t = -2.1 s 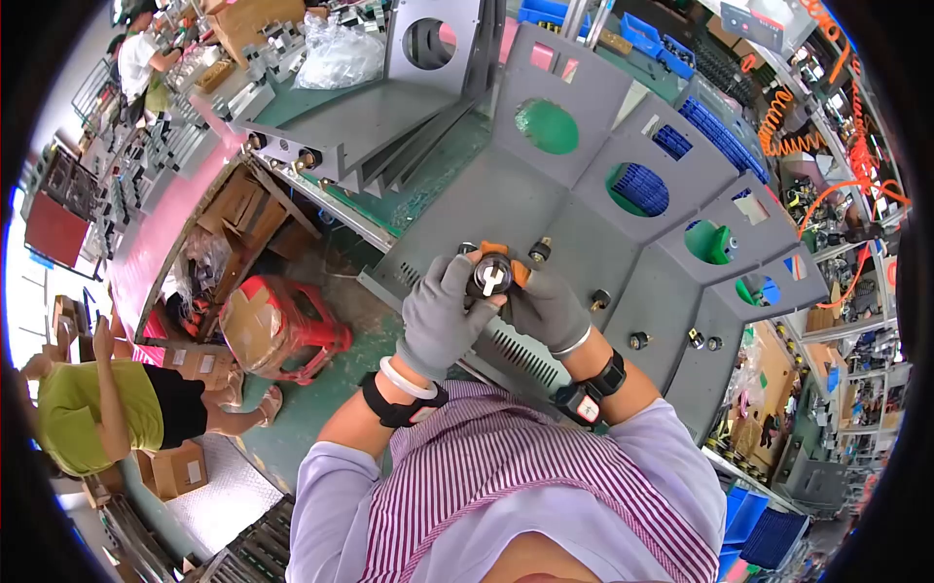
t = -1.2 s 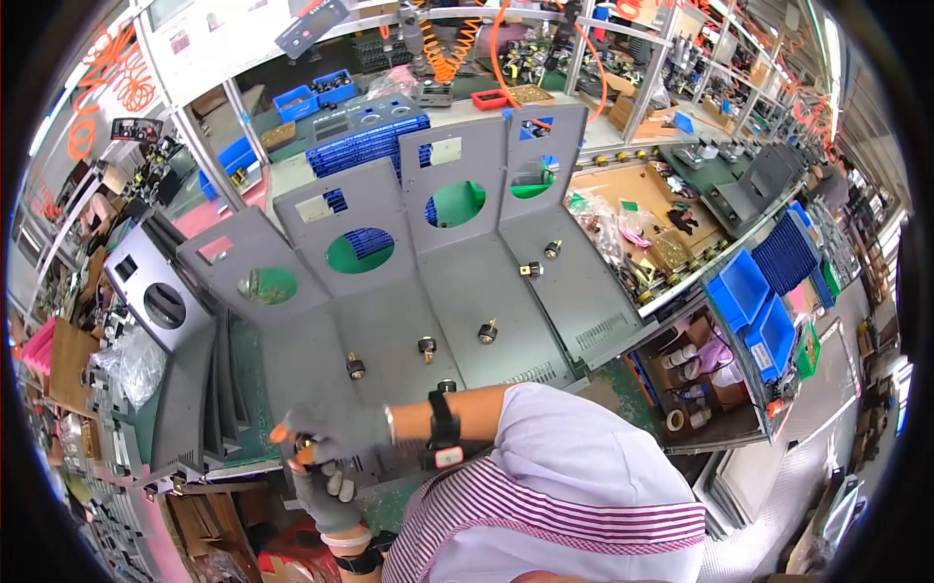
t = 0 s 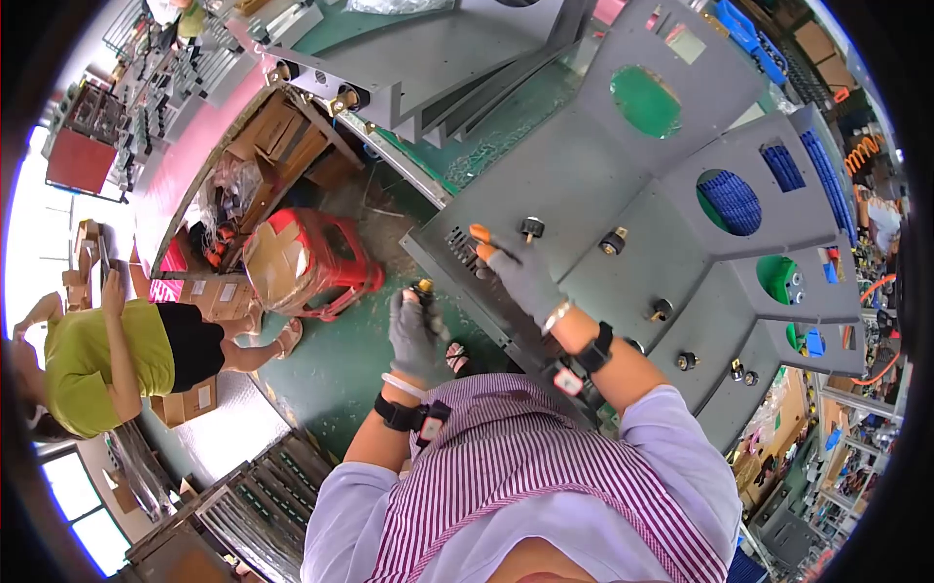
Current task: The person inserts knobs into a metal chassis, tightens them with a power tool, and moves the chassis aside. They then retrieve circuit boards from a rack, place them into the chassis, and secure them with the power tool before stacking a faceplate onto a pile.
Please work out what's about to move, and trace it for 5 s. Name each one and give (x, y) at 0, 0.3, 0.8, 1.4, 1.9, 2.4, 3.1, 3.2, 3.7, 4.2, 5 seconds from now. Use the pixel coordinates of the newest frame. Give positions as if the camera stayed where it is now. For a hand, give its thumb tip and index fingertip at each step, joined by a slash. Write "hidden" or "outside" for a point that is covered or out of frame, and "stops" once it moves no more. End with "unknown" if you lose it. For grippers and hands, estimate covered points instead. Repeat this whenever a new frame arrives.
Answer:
black knob with brass terminal: (420, 293) (432, 253) (438, 247) (429, 256) (436, 251) (443, 257) (440, 252) (434, 253) stops
black knob with brass terminal: (533, 229) (533, 229) (533, 229) (533, 229) (533, 229) (533, 229) (533, 229) (533, 229) (529, 229) (530, 267) (502, 311)
left hand: (409, 292)/(424, 292) (414, 260)/(424, 262) (415, 251)/(431, 245) (419, 255)/(426, 259) (421, 257)/(427, 259) (418, 254)/(420, 255) (418, 252)/(428, 255) (418, 255)/(425, 257) (414, 271)/(397, 266) (529, 302)/(508, 262) (463, 303)/(499, 325)
right hand: (487, 257)/(478, 240) (442, 238)/(436, 234) (446, 247)/(439, 240) (435, 252)/(429, 245) (440, 252)/(429, 245) (433, 238)/(433, 245) (444, 221)/(456, 250) (444, 227)/(453, 253) (522, 218)/(521, 216) (551, 250)/(529, 240) (511, 325)/(521, 292)

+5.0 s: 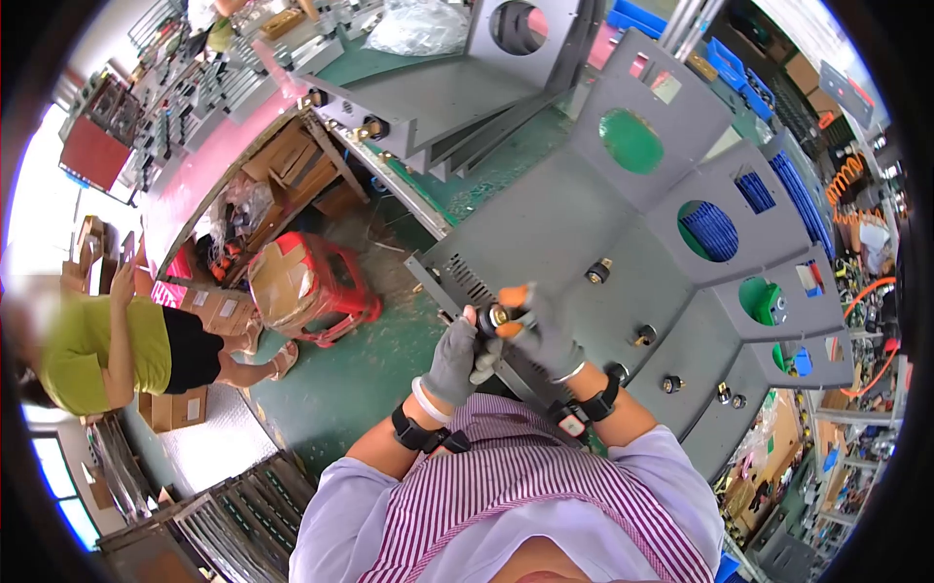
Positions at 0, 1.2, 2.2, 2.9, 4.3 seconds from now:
black knob with brass terminal: (493, 318) (493, 320) (456, 332) hidden (486, 332)
left hand: (459, 308)/(491, 332) (473, 312)/(497, 332) (443, 329)/(461, 333) (465, 339)/(478, 334) (482, 332)/(479, 335)
right hand: (501, 326)/(510, 298) (499, 321)/(510, 302) (520, 311)/(512, 304) (494, 327)/(487, 321) (486, 321)/(488, 316)

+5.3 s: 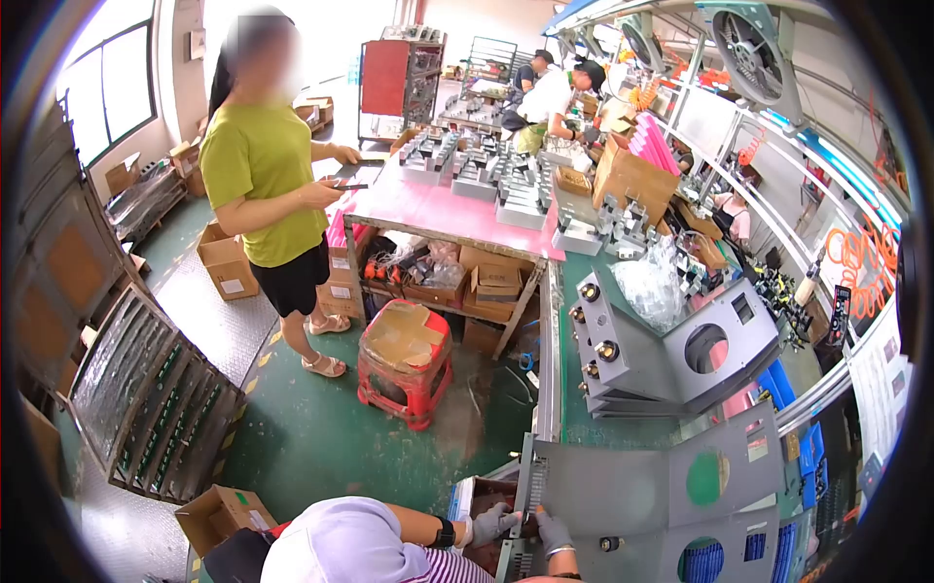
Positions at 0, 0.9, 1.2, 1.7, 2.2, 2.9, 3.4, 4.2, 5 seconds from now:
left hand: (523, 515)/(511, 512) (509, 511)/(499, 488) (394, 218)/(378, 198) (335, 181)/(331, 182) (334, 177)/(335, 180) (366, 185)/(371, 181) (370, 409)/(391, 409) (367, 553)/(370, 542) (358, 574)/(361, 563)
right hand: (535, 508)/(530, 524) (561, 513)/(549, 522) (609, 536)/(602, 539) (515, 488)/(513, 497) (482, 463)/(488, 462) (513, 494)/(513, 495) (522, 570)/(523, 572) outside outside

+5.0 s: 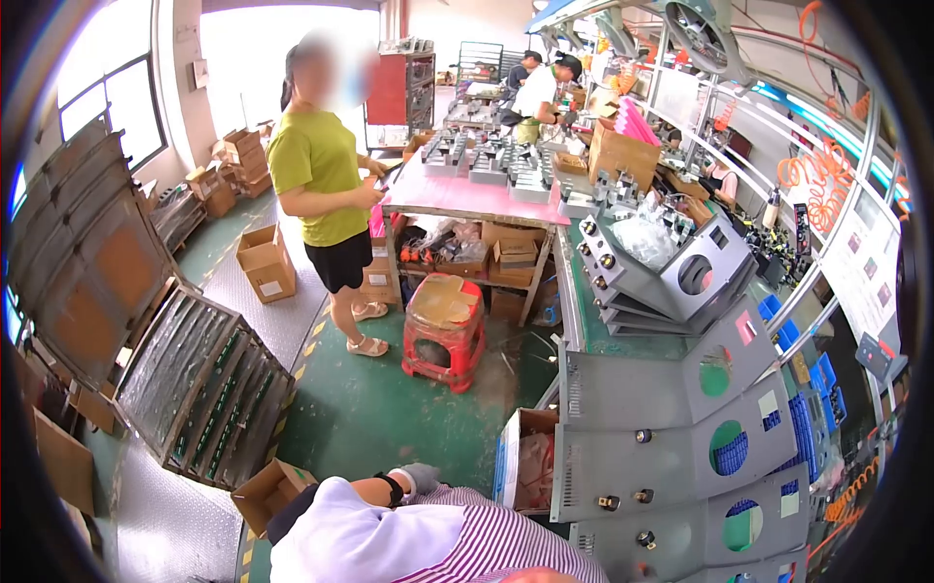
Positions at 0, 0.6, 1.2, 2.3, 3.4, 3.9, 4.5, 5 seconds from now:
black knob with brass terminal: (644, 436) (644, 436) (646, 433) (616, 453) (595, 445) (578, 448) (536, 440) (562, 444)
left hand: (434, 485)/(435, 477) (475, 462)/(473, 457) (568, 481)/(560, 486) (610, 469)/(626, 434) (586, 425)/(589, 446) (574, 432)/(579, 454) (534, 434)/(536, 440) (554, 439)/(556, 440)
right hand: (619, 553)/(620, 552) (652, 559)/(656, 558) (640, 432)/(655, 430) (615, 466)/(625, 439) (601, 450)/(609, 438) (579, 457)/(587, 446) (572, 443)/(567, 440) (570, 448)/(567, 442)

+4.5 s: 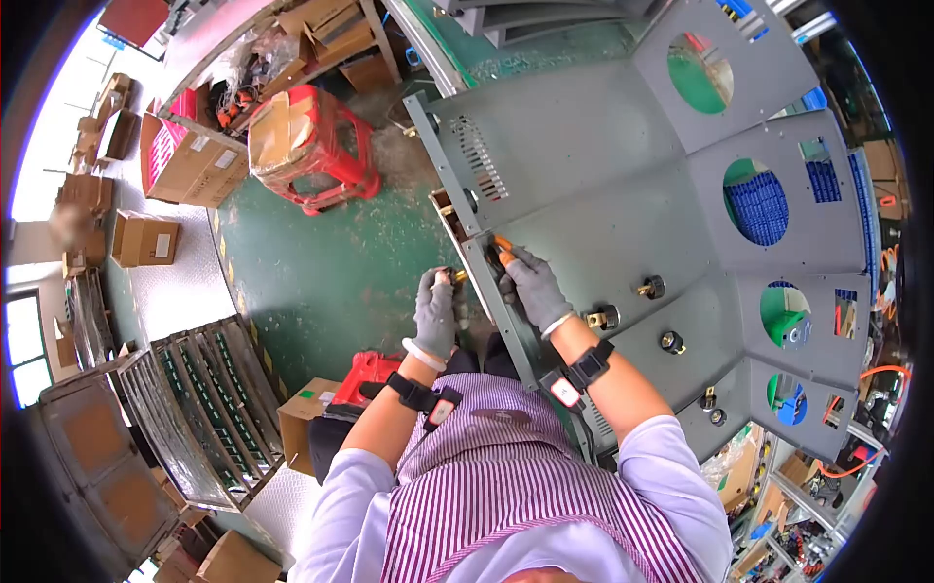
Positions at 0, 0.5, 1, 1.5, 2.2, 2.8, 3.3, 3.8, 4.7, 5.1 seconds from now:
black knob with brass terminal: (450, 277) (489, 268) (488, 266) (494, 269) (492, 271) (497, 270) (493, 262) stops
black knob with brass terminal: (604, 318) (604, 318) (604, 318) (604, 318) (604, 318) (604, 318) (613, 320) (611, 407) (612, 416) (594, 420)
left hand: (439, 275)/(450, 274) (472, 271)/(479, 263) (479, 268)/(478, 265) (479, 270)/(476, 266) (480, 270)/(467, 262) (482, 267)/(485, 266) (472, 308)/(475, 303) (579, 428)/(594, 399) (608, 412)/(622, 430) (590, 407)/(601, 419)
right hand: (507, 260)/(497, 254) (506, 270)/(498, 256) (499, 268)/(495, 252) (506, 272)/(494, 254) (497, 248)/(498, 256) (527, 257)/(524, 282) (604, 340)/(609, 305) (599, 427)/(616, 380) (641, 407)/(652, 381) (609, 439)/(622, 417)

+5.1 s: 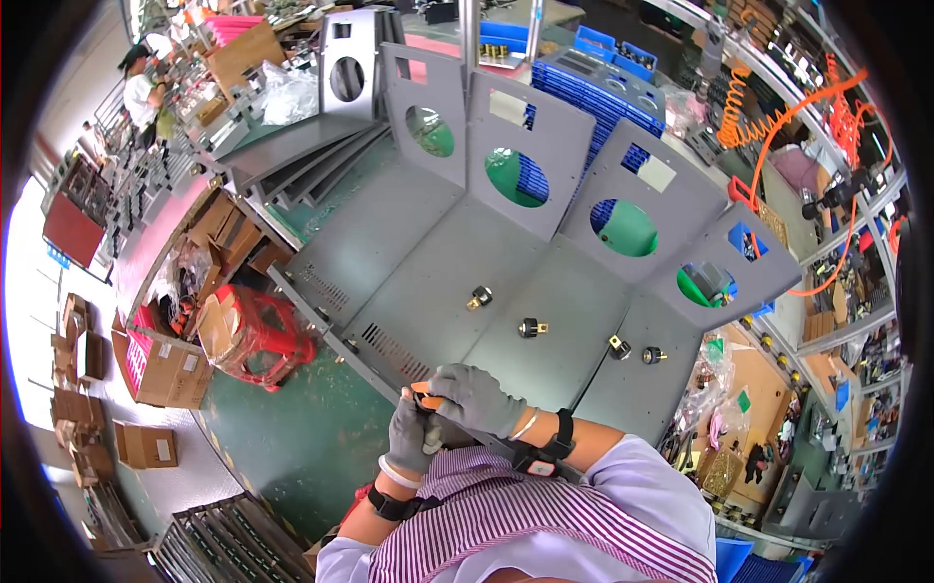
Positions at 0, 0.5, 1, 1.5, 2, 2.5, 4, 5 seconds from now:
black knob with brass terminal: (423, 399) (406, 411) (395, 411) (398, 403) (404, 385) stops
black knob with brass terminal: (480, 297) (480, 297) (480, 297) (480, 297) (480, 297) (480, 297) (472, 291) (470, 412)
left hand: (405, 388)/(432, 399) (383, 398)/(417, 415) (381, 402)/(399, 404) (381, 390)/(398, 394) (386, 385)/(402, 387) (390, 384)/(405, 392) (391, 384)/(407, 385) (464, 445)/(445, 400)
right hand: (435, 406)/(429, 384) (415, 418)/(406, 394) (429, 367)/(423, 363) (414, 379)/(411, 373) (411, 381)/(405, 375) (408, 380)/(404, 373) (466, 300)/(455, 287) (453, 438)/(454, 401)

